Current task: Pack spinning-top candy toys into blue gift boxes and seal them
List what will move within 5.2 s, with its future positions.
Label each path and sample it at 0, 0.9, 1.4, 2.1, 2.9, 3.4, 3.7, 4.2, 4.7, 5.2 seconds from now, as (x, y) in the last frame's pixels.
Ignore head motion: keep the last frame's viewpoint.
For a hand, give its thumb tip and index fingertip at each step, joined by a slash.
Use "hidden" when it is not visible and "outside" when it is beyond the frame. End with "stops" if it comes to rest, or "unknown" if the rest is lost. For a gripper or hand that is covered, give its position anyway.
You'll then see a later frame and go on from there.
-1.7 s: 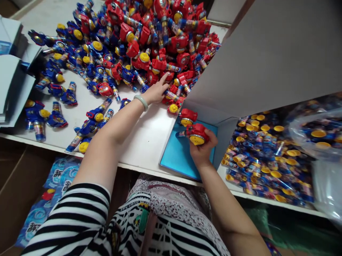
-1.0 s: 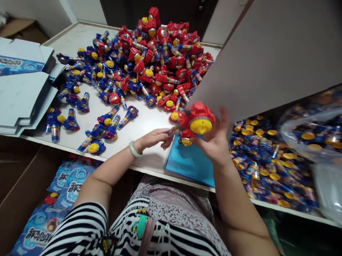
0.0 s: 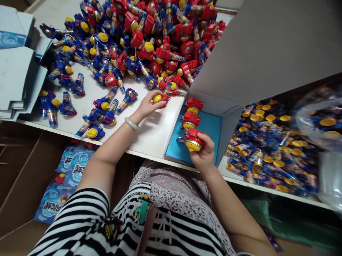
red spinning-top candy toy: (159, 100) (218, 161) (197, 159) (181, 156) stops
blue spinning-top candy toy: (130, 96) (128, 95) (156, 108) (182, 125) (222, 113) (216, 114) (216, 114) (218, 117) (210, 116) (211, 116)
blue spinning-top candy toy: (104, 105) (104, 105) (104, 105) (104, 105) (105, 103) (128, 103) (153, 115) (252, 119) (238, 118) (238, 119)
left hand: (165, 101)/(164, 95) (129, 105)/(124, 98) (152, 121)/(148, 115) (171, 133)/(173, 129) (119, 109)/(108, 99) (133, 106)/(131, 100) (151, 111)/(154, 95) (215, 116)/(227, 106) (206, 116)/(216, 113) (206, 115)/(216, 112)
right hand: (184, 142)/(194, 132) (199, 168)/(229, 147) (179, 156)/(206, 152) (185, 165)/(206, 141) (214, 120)/(221, 102) (211, 122)/(222, 100) (168, 126)/(160, 101) (237, 122)/(258, 105) (228, 125)/(241, 108) (227, 125)/(241, 107)

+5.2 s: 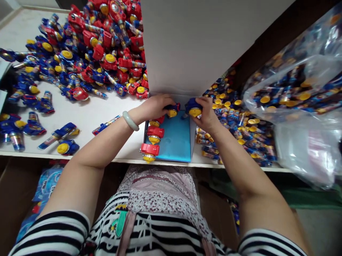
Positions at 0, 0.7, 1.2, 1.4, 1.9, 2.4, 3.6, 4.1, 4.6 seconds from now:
blue spinning-top candy toy: (194, 109) (185, 110) (181, 108) (183, 108) (187, 108) stops
blue spinning-top candy toy: (102, 129) (102, 129) (101, 128) (86, 113) (202, 124) (182, 122) (171, 122) stops
blue spinning-top candy toy: (67, 131) (67, 131) (67, 131) (67, 131) (63, 131) (40, 100) (192, 103) (196, 123) (192, 127)
blue spinning-top candy toy: (67, 148) (67, 148) (67, 148) (67, 148) (67, 148) (67, 148) (67, 148) (86, 137) (88, 134)
left hand: (167, 110)/(175, 106) (164, 107)/(170, 97) (106, 135)/(103, 125) (102, 120)/(94, 112) (61, 132)/(45, 134) (71, 121)/(90, 123) (163, 132)/(161, 133) (93, 134)/(86, 126) (95, 138)/(90, 129)
right hand: (188, 116)/(194, 98) (183, 120)/(186, 102) (183, 113)/(178, 97) (146, 117)/(137, 90) (182, 131)/(209, 107) (175, 126)/(184, 113) (175, 125)/(211, 84) (193, 129)/(203, 116) (190, 131)/(192, 120)

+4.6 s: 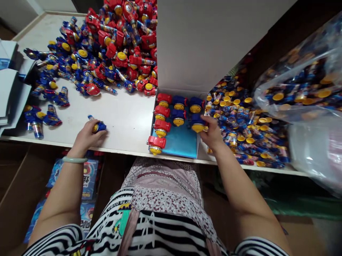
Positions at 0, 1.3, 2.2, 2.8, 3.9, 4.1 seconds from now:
blue spinning-top candy toy: (98, 127) (211, 126) (183, 134) (186, 133) (179, 141) (180, 134)
blue spinning-top candy toy: (129, 86) (129, 86) (137, 107) (135, 100) (196, 117) (208, 122)
left hand: (105, 131)/(100, 123) (120, 87)/(123, 81) (130, 105)/(134, 101) (133, 113)/(132, 109) (179, 132)/(182, 131) (176, 140)/(182, 127)
right hand: (196, 128)/(199, 116) (194, 139)/(219, 118) (182, 139)/(185, 128) (183, 138)/(187, 127) (178, 132)/(217, 100) (190, 137)/(246, 109)

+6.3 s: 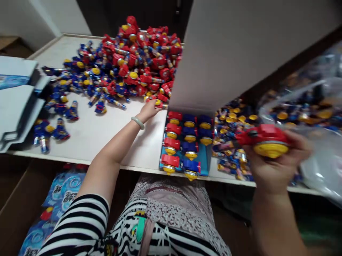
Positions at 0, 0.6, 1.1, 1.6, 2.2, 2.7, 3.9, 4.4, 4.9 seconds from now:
blue spinning-top candy toy: (191, 168) (191, 168) (191, 168) (191, 168) (193, 172) (192, 171) (203, 180) stops
red spinning-top candy toy: (268, 142) (219, 157) (221, 158) (211, 155) (211, 155) (211, 155) (211, 155) hidden hidden
red spinning-top candy toy: (158, 102) (154, 111) (140, 109) (147, 126) (232, 179) (220, 175) stops
blue gift box: (188, 144) (188, 144) (188, 144) (188, 144) (188, 144) (188, 144) (193, 140) (194, 142) (192, 138)
left hand: (161, 107)/(158, 100) (157, 117)/(153, 107) (148, 115)/(135, 104) (151, 142)/(139, 104) (197, 170)/(202, 161) (193, 171)/(195, 164) (183, 113)/(182, 94) (175, 146)/(173, 124) (165, 147)/(170, 126)
right hand: (235, 146)/(283, 130) (213, 160)/(220, 149) (215, 162)/(225, 151) (213, 167)/(219, 144) (213, 178)/(240, 170) (203, 175)/(220, 166) (238, 115)/(239, 102) (221, 154)/(223, 130) (219, 154)/(220, 136)

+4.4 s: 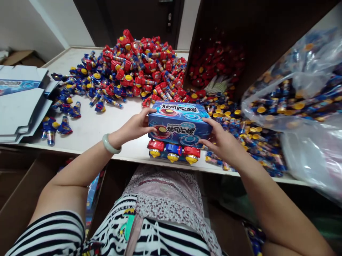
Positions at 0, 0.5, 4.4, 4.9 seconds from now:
blue gift box: (177, 131) (177, 129) (163, 138) (163, 138)
left hand: (157, 131)/(156, 114) (152, 136)/(155, 117) unknown
right hand: (199, 139)/(200, 118) (199, 141)/(199, 125) (324, 159)/(327, 161) (337, 132)/(321, 137)

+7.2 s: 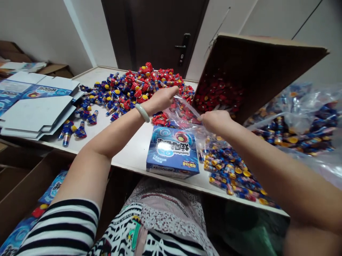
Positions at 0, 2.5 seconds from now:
clear plastic bag: (184, 117) (171, 116)
left hand: (169, 100)/(175, 99) (152, 133)/(150, 133)
right hand: (198, 120)/(203, 121) (191, 142)/(192, 139)

